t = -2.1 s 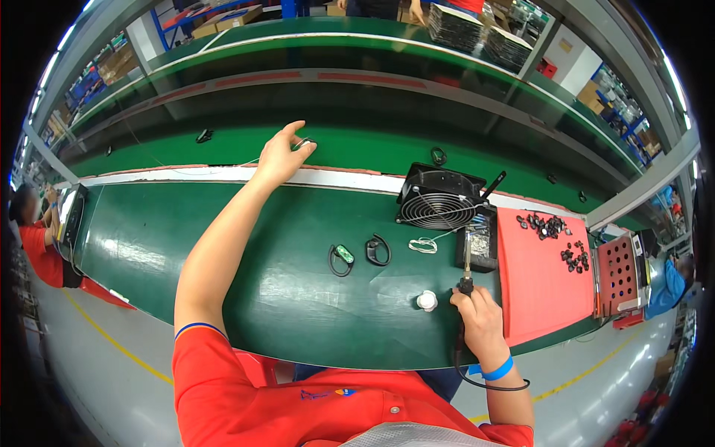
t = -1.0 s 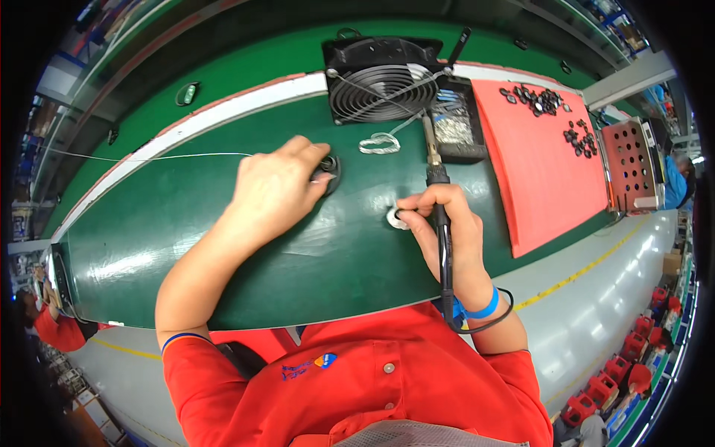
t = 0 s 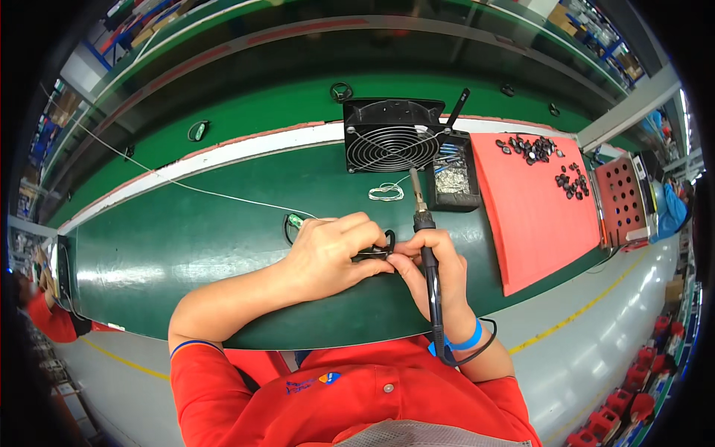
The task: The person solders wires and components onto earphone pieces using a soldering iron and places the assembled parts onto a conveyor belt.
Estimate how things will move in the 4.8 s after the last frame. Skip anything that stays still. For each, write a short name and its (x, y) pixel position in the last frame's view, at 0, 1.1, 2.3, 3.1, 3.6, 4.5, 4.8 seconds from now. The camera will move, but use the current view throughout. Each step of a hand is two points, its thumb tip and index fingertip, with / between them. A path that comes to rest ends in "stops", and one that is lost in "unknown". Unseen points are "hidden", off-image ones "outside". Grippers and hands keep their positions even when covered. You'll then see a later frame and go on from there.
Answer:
soldering iron: (425, 222) (447, 271) (435, 303) (439, 303) (438, 309) (440, 309) (451, 293)
strand of solder wire: (229, 198) (242, 207) hidden (251, 211) (253, 212) (258, 213) (252, 208)
black ear-hook earphone: (377, 248) (378, 246) hidden (387, 243) (393, 248) (401, 247) (399, 242)
right hand: (391, 257)/(409, 245) (434, 295)/(444, 273) (433, 311)/(440, 301) (436, 310)/(442, 303) (435, 317)/(440, 307) (435, 317)/(442, 308) (425, 316)/(438, 299)

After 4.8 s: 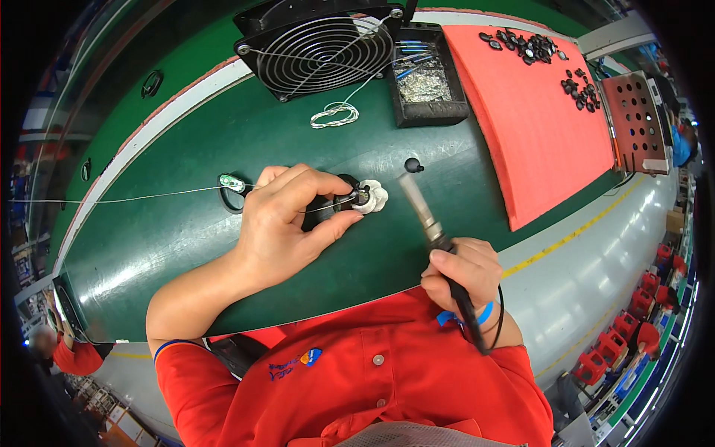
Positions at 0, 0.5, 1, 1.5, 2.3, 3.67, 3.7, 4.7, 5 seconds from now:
soldering iron: (441, 244) (439, 173) (435, 180) (446, 182) (384, 155) (441, 213) (441, 217) (418, 261) (418, 260)
strand of solder wire: (168, 193) (167, 183) (103, 162) (107, 169) (137, 193) (162, 205) stops
black ear-hook earphone: (342, 200) (274, 260) (112, 101) stops
black ear-hook earphone: (152, 84) (152, 84) (152, 84) (145, 87) (323, 172) (338, 193) stops
small round black earphone speaker: (413, 165) hidden hidden hidden (356, 193) (359, 200) stops
left hand: (347, 217)/(341, 193) (352, 216)/(359, 189) (153, 88)/(119, 86) (144, 97)/(139, 96) (314, 194)/(310, 174) (331, 213)/(323, 192) stops
right hand: (411, 274)/(424, 256) (434, 201)/(427, 192) (426, 208)/(423, 199) (437, 205)/(427, 200) (366, 200)/(366, 186) (411, 250)/(420, 232) (409, 261)/(422, 237) (417, 274)/(430, 260) (414, 274)/(426, 259)

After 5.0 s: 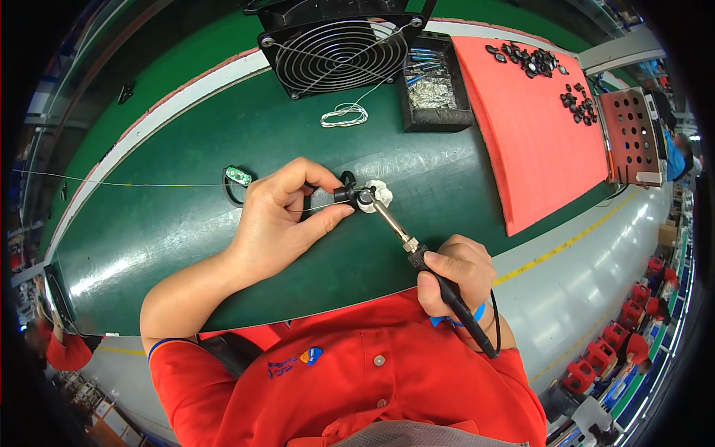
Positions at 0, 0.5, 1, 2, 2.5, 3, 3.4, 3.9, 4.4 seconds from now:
soldering iron: (420, 257) (427, 254) (431, 259) (422, 261) (421, 261) (432, 257) (487, 182) (487, 128) (481, 117)
strand of solder wire: (168, 186) (171, 184) (174, 186) (176, 187) (175, 186) (174, 185) (165, 173) (99, 150) (103, 149)
black ear-hook earphone: (343, 192) (344, 192) (347, 194) (354, 198) (354, 198) (359, 194) (321, 224) (63, 129) (63, 129)
black ear-hook earphone: outside outside outside outside outside outside outside outside (117, 85)
left hand: (339, 212)/(327, 190) (342, 212)/(331, 189) (335, 213)/(330, 187) (341, 217)/(335, 191) (341, 217)/(333, 192) (336, 212)/(334, 188) (351, 216)/(362, 191) (153, 78)/(133, 67) (165, 55)/(155, 63)
right hand: (416, 271)/(428, 256) (423, 267)/(435, 253) (427, 271)/(439, 259) (415, 271)/(427, 260) (416, 272)/(428, 260) (422, 276)/(439, 258) (475, 199)/(494, 174) (474, 140)/(490, 118) (479, 123)/(486, 111)

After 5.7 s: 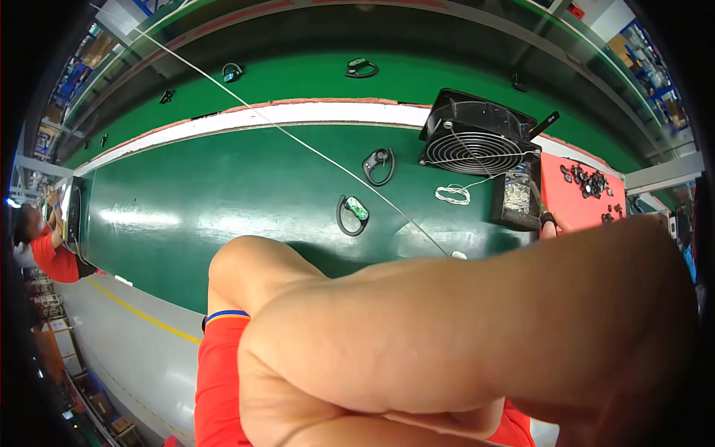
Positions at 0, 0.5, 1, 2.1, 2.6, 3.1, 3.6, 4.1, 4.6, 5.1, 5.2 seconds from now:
soldering iron: (547, 220) (543, 220) (537, 221) (594, 175) (590, 159) (589, 165) (571, 210) (492, 247) (491, 245) (511, 250) (531, 249)
strand of solder wire: (318, 153) (167, 102) (229, 97) (211, 148) (248, 84) (309, 31) (304, 39) (233, 81) (157, 144) (305, 181) (305, 188)
black ear-hook earphone: (360, 68) (360, 68) (327, 63) hidden hidden hidden hidden hidden (318, 123) (435, 222) (433, 225)
black ear-hook earphone: (518, 83) (518, 83) (518, 83) (518, 83) (518, 83) (472, 60) (454, 56) (378, 69) (338, 160) (336, 154) (336, 154)
handful of small black earphone speakers: (588, 181) (588, 181) (588, 181) (579, 174) (576, 167) (577, 173) hidden hidden hidden (482, 262) (489, 267)
left hand: (230, 136)/(259, 111) (373, 4)/outside (327, 64)/(318, 55) (368, 142)/(367, 140) (401, 60)/(400, 58) (453, 71)/(440, 58) (452, 70)/(432, 49) (377, 82)/(365, 61) (332, 147)/(337, 123) (426, 256)/(451, 244) (427, 254)/(455, 235)
right hand: (548, 223)/(552, 216) (546, 224)/(548, 216) (535, 223)/(541, 214) (573, 171)/(589, 166) (574, 174)/(582, 166) (577, 180)/(580, 173) (558, 233)/(560, 225) (484, 272)/(484, 263) (473, 267)/(482, 261) (485, 273)/(500, 264) (500, 271)/(511, 266)

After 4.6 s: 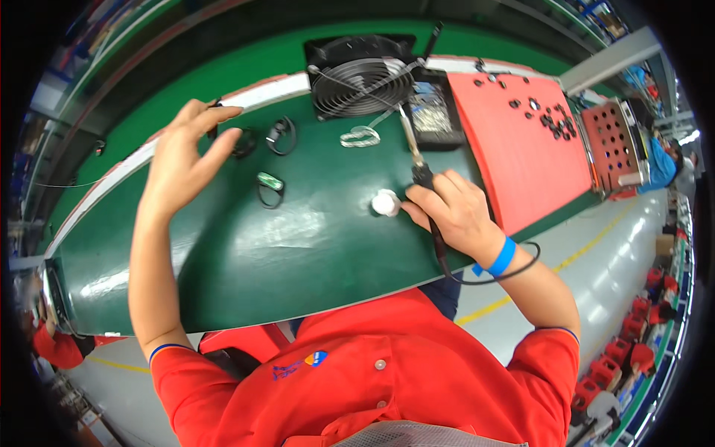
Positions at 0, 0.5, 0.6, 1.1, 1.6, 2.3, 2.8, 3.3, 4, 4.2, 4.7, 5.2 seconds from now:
soldering iron: (423, 177) (446, 175) (467, 166) (449, 200) (465, 190) (425, 162) (413, 192) (407, 187) (439, 241) (435, 253) (430, 253) (427, 252)
strand of solder wire: (89, 184) (205, 168) (207, 174) (211, 167) (198, 174) (204, 178) (205, 182) (205, 186) (219, 184) stops
black ear-hook earphone: (213, 117) (360, 170) (360, 172) (361, 178) (357, 180) (358, 182) (362, 197) (359, 205) (368, 192) stops
small round black earphone speaker: hidden hidden hidden hidden (433, 201) (384, 201) hidden hidden (382, 201) stops
left hand: (232, 134)/(233, 112) (347, 203)/(369, 183) (347, 200)/(371, 174) (356, 197)/(346, 172) (352, 189)/(348, 175) (354, 196)/(350, 179) (357, 202)/(358, 191) (358, 217)/(359, 197) (356, 213)/(359, 192) (360, 214)/(360, 190) stops
right hand: (414, 205)/(418, 194) (428, 206)/(438, 191) (442, 199)/(450, 189) (436, 225)/(441, 219) (434, 211)/(448, 210) (393, 200)/(410, 187) (384, 215)/(391, 208) (385, 217)/(384, 206) (423, 263)/(443, 235) (426, 266)/(437, 252) (423, 265)/(430, 253) (421, 266)/(428, 252)

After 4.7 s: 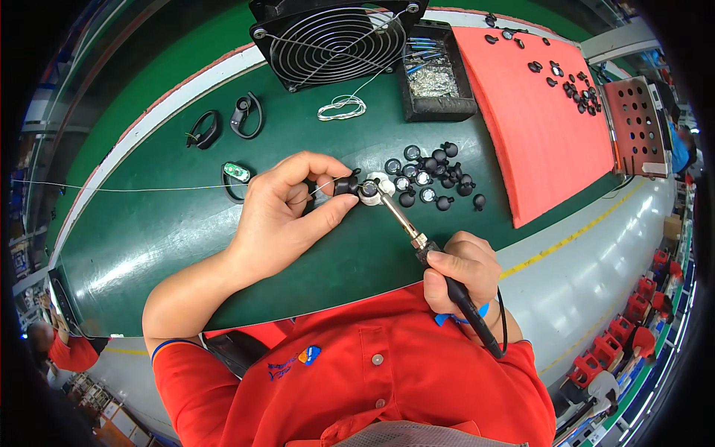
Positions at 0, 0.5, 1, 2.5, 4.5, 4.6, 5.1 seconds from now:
soldering iron: (428, 253) (424, 251) (430, 252) (429, 255) (509, 188) (501, 178) (408, 149)
strand of solder wire: (173, 188) (173, 188) (170, 188) (172, 187) (117, 166) (144, 158) (169, 187)
black ear-hook earphone: (345, 186) (346, 185) (346, 184) (347, 193) (188, 14) stops
small round black earphone speaker: (479, 201) (479, 201) (479, 201) (479, 201) (476, 200) (453, 205) (373, 188)
left hand: (345, 206)/(343, 176) (344, 206)/(343, 173) (347, 206)/(344, 175) (352, 211)/(346, 179) (248, 106)/(236, 104) (301, 162)/(287, 157) (337, 184)/(326, 184)
right hand: (420, 265)/(428, 255) (418, 267)/(425, 252) (422, 269)/(432, 252) (424, 264)/(431, 256) (479, 209)/(486, 200) (460, 209)/(473, 197) (387, 185)/(387, 178)

